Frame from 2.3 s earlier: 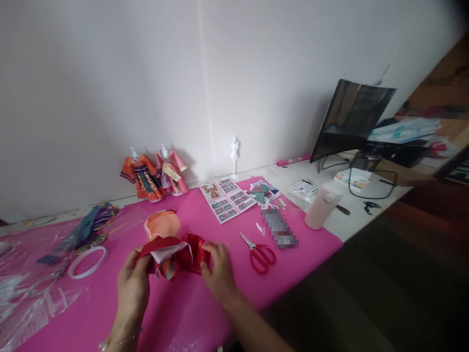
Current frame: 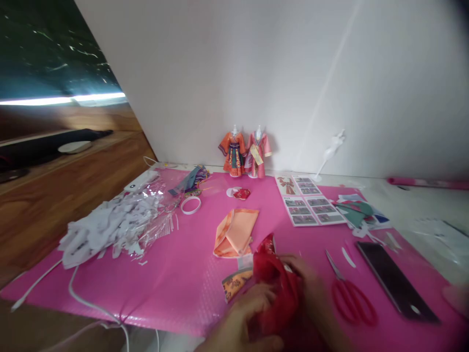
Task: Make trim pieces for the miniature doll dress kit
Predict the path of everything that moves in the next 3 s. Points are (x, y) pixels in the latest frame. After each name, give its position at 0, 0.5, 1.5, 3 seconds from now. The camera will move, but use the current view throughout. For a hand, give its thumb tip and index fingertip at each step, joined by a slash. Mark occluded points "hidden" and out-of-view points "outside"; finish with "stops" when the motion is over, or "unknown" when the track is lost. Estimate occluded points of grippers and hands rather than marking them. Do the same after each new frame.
red patterned fabric piece: (276, 288) (319, 223) (293, 222) (293, 222)
peach skirt fabric with orange border: (236, 233) (235, 232) (276, 304) (270, 280)
left hand: (283, 347)/(281, 321) (239, 258)/(245, 245) (265, 284)/(255, 279) (272, 283)/(274, 282)
right hand: (284, 273)/(276, 263) (323, 208)/(320, 199) (282, 282)/(282, 287) (296, 277)/(286, 271)

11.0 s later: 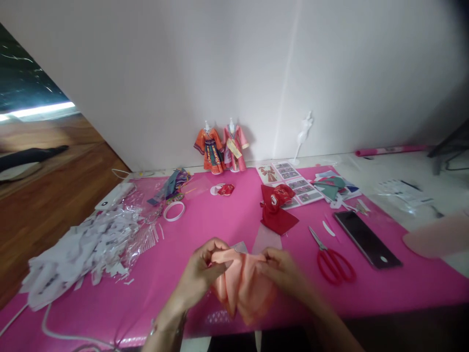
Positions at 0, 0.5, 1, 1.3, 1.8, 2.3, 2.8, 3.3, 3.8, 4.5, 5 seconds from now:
red patterned fabric piece: (276, 210) (276, 210) (276, 210) (276, 210) (276, 210) (276, 210) (273, 207) (276, 187) stops
peach skirt fabric with orange border: (242, 282) (248, 277) (194, 207) (225, 191) (246, 199) (239, 204) (239, 204) (239, 204) (237, 204) (245, 203) (246, 210)
curved orange butterfly-print fabric strip: (239, 248) (239, 248) (239, 248) (239, 248) (240, 266) (247, 273) (236, 261) (247, 266) stops
left hand: (230, 260)/(225, 259) (254, 274)/(253, 261) (190, 194)/(189, 196) (219, 181)/(220, 182) (247, 210)/(242, 191) (252, 263)/(250, 264) (232, 258)/(231, 245) (234, 261)/(232, 267) (251, 204)/(252, 198) (253, 182)/(246, 190) (239, 179)/(238, 188)
right hand: (257, 265)/(264, 270) (253, 264)/(245, 265) (285, 230)/(282, 230) (257, 266)/(251, 270) (244, 297)/(242, 297) (258, 245)/(254, 253) (261, 236)/(255, 229) (260, 263)/(262, 264) (268, 231)/(264, 229) (253, 204)/(257, 202) (267, 185)/(266, 186)

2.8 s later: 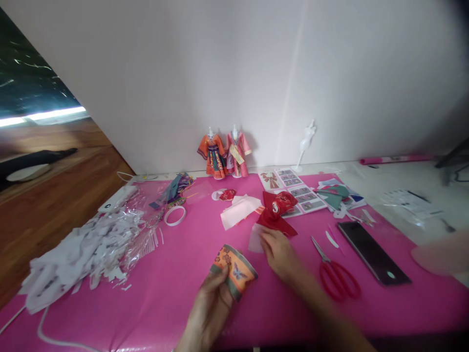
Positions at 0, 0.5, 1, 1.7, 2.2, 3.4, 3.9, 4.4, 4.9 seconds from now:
red patterned fabric piece: (275, 215) (277, 195) stops
peach skirt fabric with orange border: (240, 211) (240, 211) (238, 210) (247, 209) (248, 216) (266, 219) (254, 236) (221, 225) (217, 218)
curved orange butterfly-print fabric strip: (234, 271) (246, 277) stops
left hand: (232, 267)/(231, 253) (233, 271)/(230, 276) (252, 211)/(253, 205) (255, 189)/(247, 196) (240, 186)/(240, 194) (239, 209)/(234, 207) (254, 220)/(258, 222) (225, 215)/(222, 218) (230, 227)/(229, 214)
right hand: (262, 244)/(256, 237) (260, 273)/(262, 274) (269, 240)/(265, 237) (255, 211)/(258, 209) (269, 193)/(267, 193) (272, 202)/(268, 202) (257, 210)/(256, 202) (241, 208)/(241, 204) (227, 190)/(230, 190)

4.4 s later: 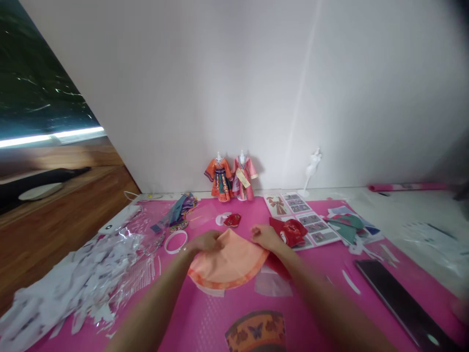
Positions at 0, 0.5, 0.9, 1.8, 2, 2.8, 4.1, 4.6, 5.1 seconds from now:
red patterned fabric piece: (287, 237) (287, 237) (287, 237) (287, 237) (287, 237) (287, 237) (288, 240) (286, 244) (268, 221)
peach skirt fabric with orange border: (229, 262) (224, 252) (224, 244) stops
small red patterned collar piece: (229, 220) (229, 219) (239, 208) (231, 232) (231, 244) (236, 234) (228, 231) stops
left hand: (231, 246)/(227, 248) (236, 260)/(235, 242) (227, 209)/(231, 208) (225, 225)/(221, 228) (223, 230)/(221, 234) (233, 244)/(234, 229) (281, 241)/(280, 242) (277, 231)/(277, 233) (258, 202)/(244, 198)
right hand: (248, 237)/(248, 232) (233, 215)/(236, 214) (238, 205)/(234, 199) (250, 221)/(243, 214) (245, 232)/(238, 223) (242, 250)/(238, 240) (295, 218)/(294, 220) (299, 206)/(297, 207) (293, 195)/(303, 197)

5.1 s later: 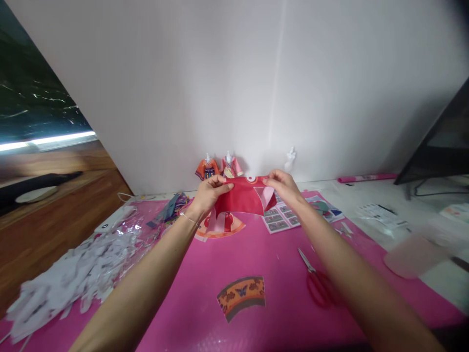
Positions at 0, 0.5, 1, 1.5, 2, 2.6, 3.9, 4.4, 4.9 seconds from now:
red patterned fabric piece: (242, 198) (245, 213) (244, 229) (238, 210) (239, 215) (239, 215) (239, 215) (237, 216) hidden
left hand: (235, 185)/(225, 184) (236, 200)/(233, 190) (249, 207)/(247, 200) (246, 270)/(243, 247) (245, 265)/(242, 246) (244, 263)/(241, 245) (245, 266)/(242, 247) (247, 270)/(243, 248) (247, 274)/(242, 248)
right hand: (263, 181)/(270, 183) (246, 200)/(247, 197) (244, 210)/(247, 208) (236, 206)/(238, 205) (265, 285)/(260, 266) (271, 278)/(264, 266) unknown

